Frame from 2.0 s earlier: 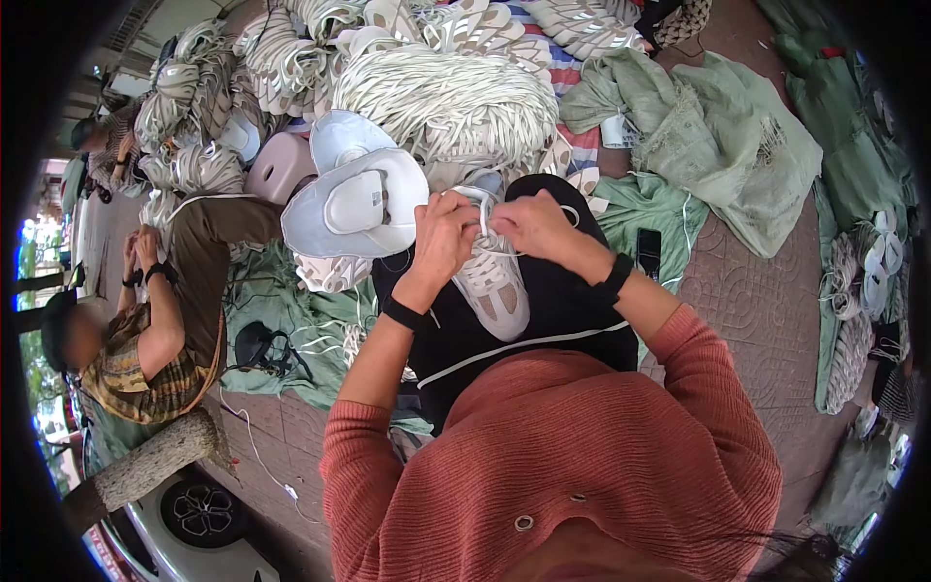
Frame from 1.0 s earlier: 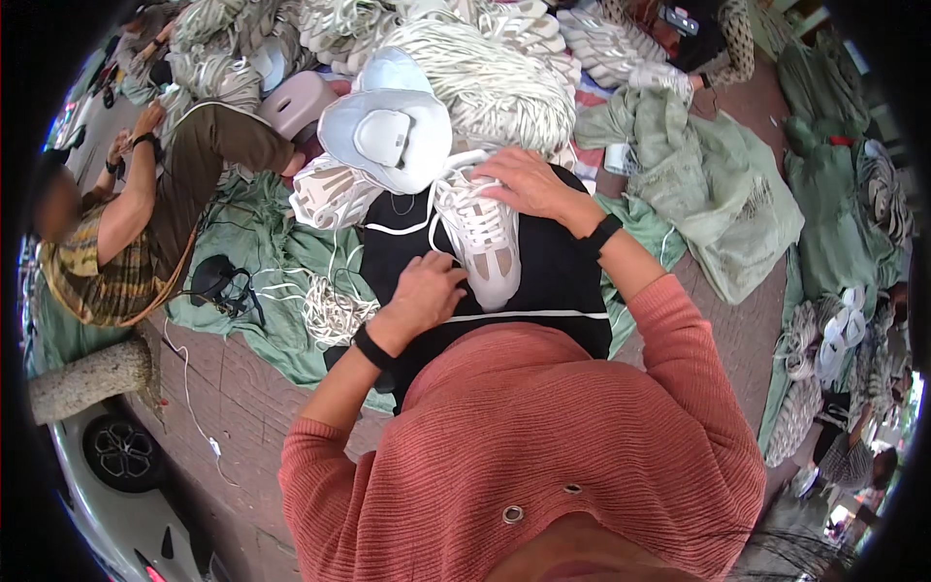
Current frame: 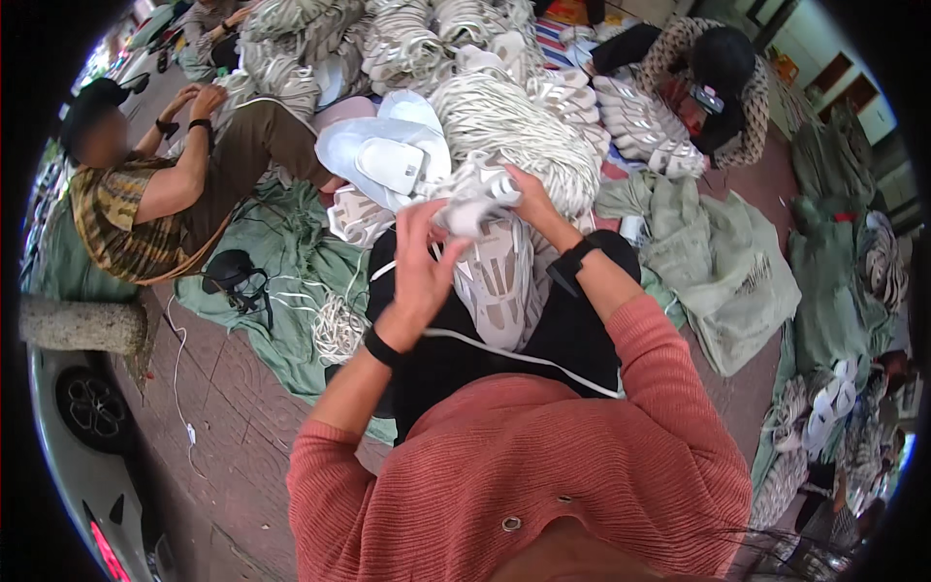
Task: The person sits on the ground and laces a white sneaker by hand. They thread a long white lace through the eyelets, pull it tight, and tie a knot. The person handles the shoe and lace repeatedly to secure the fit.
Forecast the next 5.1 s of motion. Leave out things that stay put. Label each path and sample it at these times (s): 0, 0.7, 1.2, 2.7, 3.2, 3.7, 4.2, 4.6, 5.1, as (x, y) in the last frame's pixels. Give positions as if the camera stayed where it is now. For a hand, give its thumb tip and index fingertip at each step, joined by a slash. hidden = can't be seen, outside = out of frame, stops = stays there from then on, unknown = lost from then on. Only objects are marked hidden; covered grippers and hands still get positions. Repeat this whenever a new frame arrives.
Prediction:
laced white and beige sneaker upper: (474, 198) (468, 144) (448, 181) stops
white and beige sneaker upper: (499, 284) (531, 283) (511, 275) (504, 285) stops
long white shoelace: (516, 355) (516, 355) (516, 355) (516, 355) (531, 337) (502, 197) (522, 275) (532, 262) (523, 269)
white shoelace: (473, 186) (448, 192) (416, 245) stops
stack of pale blue-lined shoe uppers: (387, 148) (438, 110) (442, 128) stops
left hand: (460, 250)/(441, 216) (545, 280)/(490, 242) (501, 209)/(474, 228) (484, 261)/(468, 255) (470, 344)/(471, 339) (294, 240)/(298, 250) (467, 260)/(465, 271) (455, 272)/(454, 279) (518, 273)/(524, 273)
right hand: (491, 196)/(488, 164) (486, 115)/(498, 94) (518, 208)/(511, 202) (516, 221)/(528, 224) (551, 328)/(554, 335) (750, 191)/(744, 194) (585, 231)/(570, 215) (595, 261)/(596, 281) (523, 265)/(519, 259)

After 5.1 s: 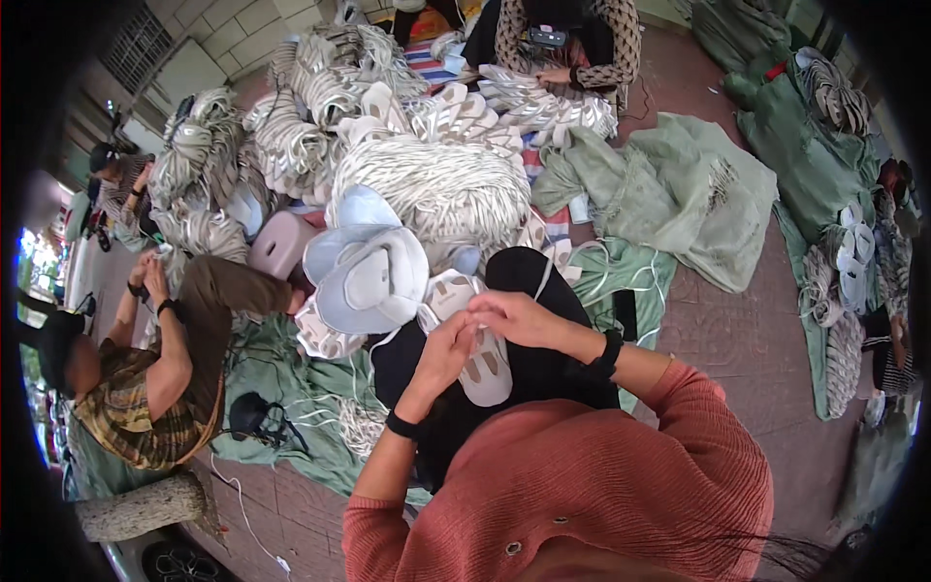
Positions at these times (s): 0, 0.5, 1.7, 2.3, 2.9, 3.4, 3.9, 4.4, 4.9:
white and beige sneaker upper: (477, 346) (466, 338) (463, 341) (459, 335) (460, 335) stops
long white shoelace: (477, 323) (476, 348) (470, 347) (459, 336) (465, 348) (469, 349) (465, 342) (467, 337) (458, 340)
left hand: (476, 327)/(482, 323) (460, 366)/(445, 350) (458, 366)/(475, 367) (442, 351)/(467, 342) (469, 365)/(470, 347) (470, 363)/(474, 346) (440, 360)/(437, 352) (454, 347)/(452, 341) (158, 470)/(152, 474)
right hand: (478, 317)/(472, 312) (489, 335)/(485, 331) (490, 336)/(492, 334) (481, 325)/(484, 326) (475, 333)/(476, 330) (477, 332)/(474, 329) (477, 332)/(474, 327) (474, 333)/(475, 330) (593, 292)/(580, 285)

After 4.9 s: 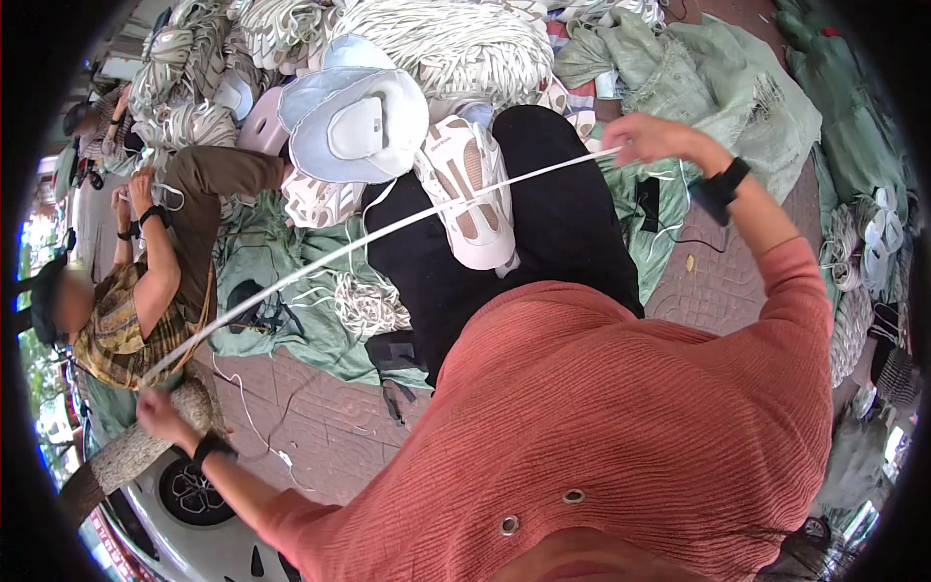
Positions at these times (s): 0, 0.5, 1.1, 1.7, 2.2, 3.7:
long white shoelace: (463, 202) (574, 163) (476, 191) (472, 195) (472, 195) (460, 196)
left hand: (151, 387)/(146, 394) (155, 292)/(156, 283) (391, 71)/(404, 68) (274, 86)/(286, 84) (340, 17)/(342, 3) (477, 193)/(466, 183)
right hand: (622, 164)/(607, 154) (706, 38)/(706, 46) (402, 118)/(384, 90) unknown

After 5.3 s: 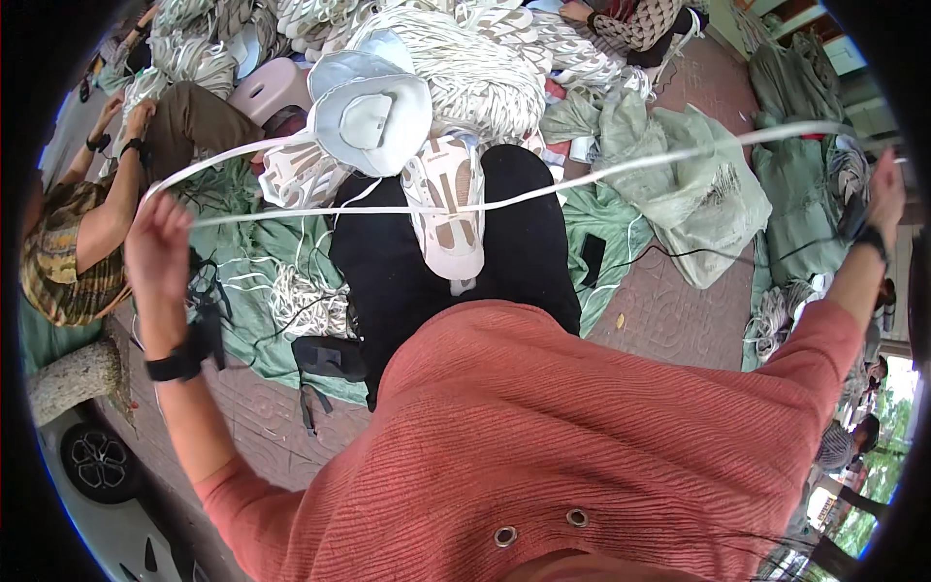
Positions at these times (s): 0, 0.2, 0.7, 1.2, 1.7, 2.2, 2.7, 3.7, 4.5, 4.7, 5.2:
long white shoelace: (451, 211) (446, 211) (412, 237) (436, 234) (432, 227) (436, 228) (436, 224) (441, 225) (468, 220) (458, 217) (455, 223)
left hand: (152, 195)/(154, 205) (134, 289)/(141, 280) (358, 245)/(361, 256) (433, 245)/(431, 213) (416, 220)/(413, 226) (426, 228)/(421, 230) (424, 228)/(416, 229) (425, 231)/(418, 211) (429, 218)/(414, 192) (416, 217)/(415, 213) (434, 222)/(425, 223)

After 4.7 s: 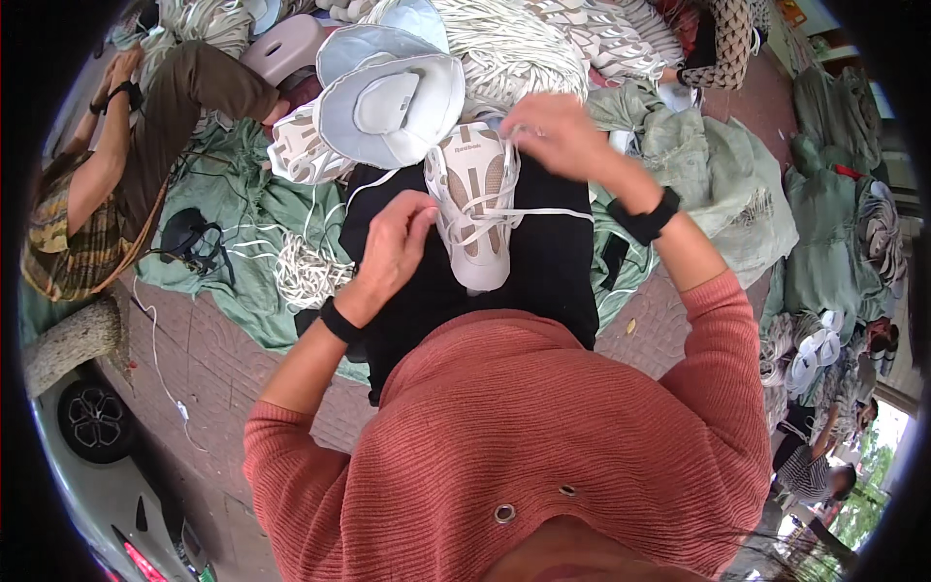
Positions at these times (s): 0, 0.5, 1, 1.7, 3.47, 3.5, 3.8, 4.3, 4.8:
white and beige sneaker upper: (473, 205) (473, 210) (474, 205) (471, 206) (455, 203) (455, 203) (463, 207) (480, 225) (486, 214)
long white shoelace: (483, 212) (481, 218) (476, 210) (479, 210) (495, 233) (496, 233) (504, 225) (512, 225) (513, 212)
left hand: (438, 214)/(437, 210) (456, 219)/(446, 219) (441, 237)/(444, 224) (451, 216)/(448, 220) (259, 252)/(258, 283) (280, 234)/(280, 264) (470, 168)/(474, 164) (500, 184)/(514, 159) (502, 189)/(494, 200)
right hand: (525, 142)/(519, 129) (480, 198)/(481, 192) (618, 74)/(614, 66) (620, 63)/(620, 59) (706, 384)/(706, 382) (701, 388)/(701, 385) (692, 270)/(694, 258) (526, 193)/(537, 199) (531, 225)/(538, 233)

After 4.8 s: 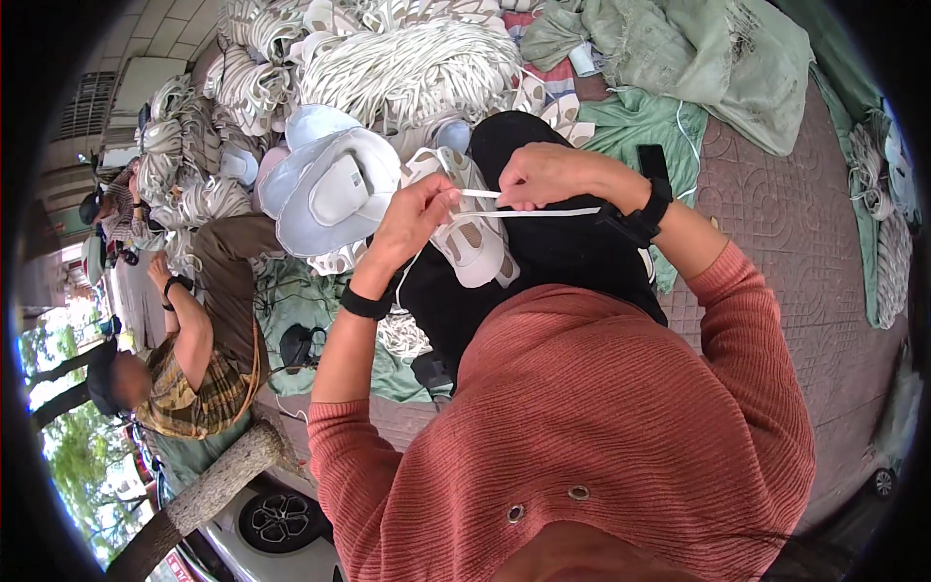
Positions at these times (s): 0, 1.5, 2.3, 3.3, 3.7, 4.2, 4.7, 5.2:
long white shoelace: (480, 204) (474, 217) (484, 222) (478, 227) (477, 226) (429, 231) (407, 242) (455, 222)
left hand: (455, 194)/(459, 205) (463, 215)/(469, 204) (451, 218)/(463, 206) (463, 212)/(462, 204) (464, 209)/(460, 202) (103, 209)/(101, 200) (101, 329)/(94, 333) (451, 229)/(449, 217)
right hand: (502, 205)/(520, 205) (490, 219)/(494, 219) (483, 219)/(477, 205) (489, 217)/(475, 202) (490, 219)/(477, 201) (493, 216)/(477, 206) (488, 201)/(469, 205) (486, 222)/(474, 212)

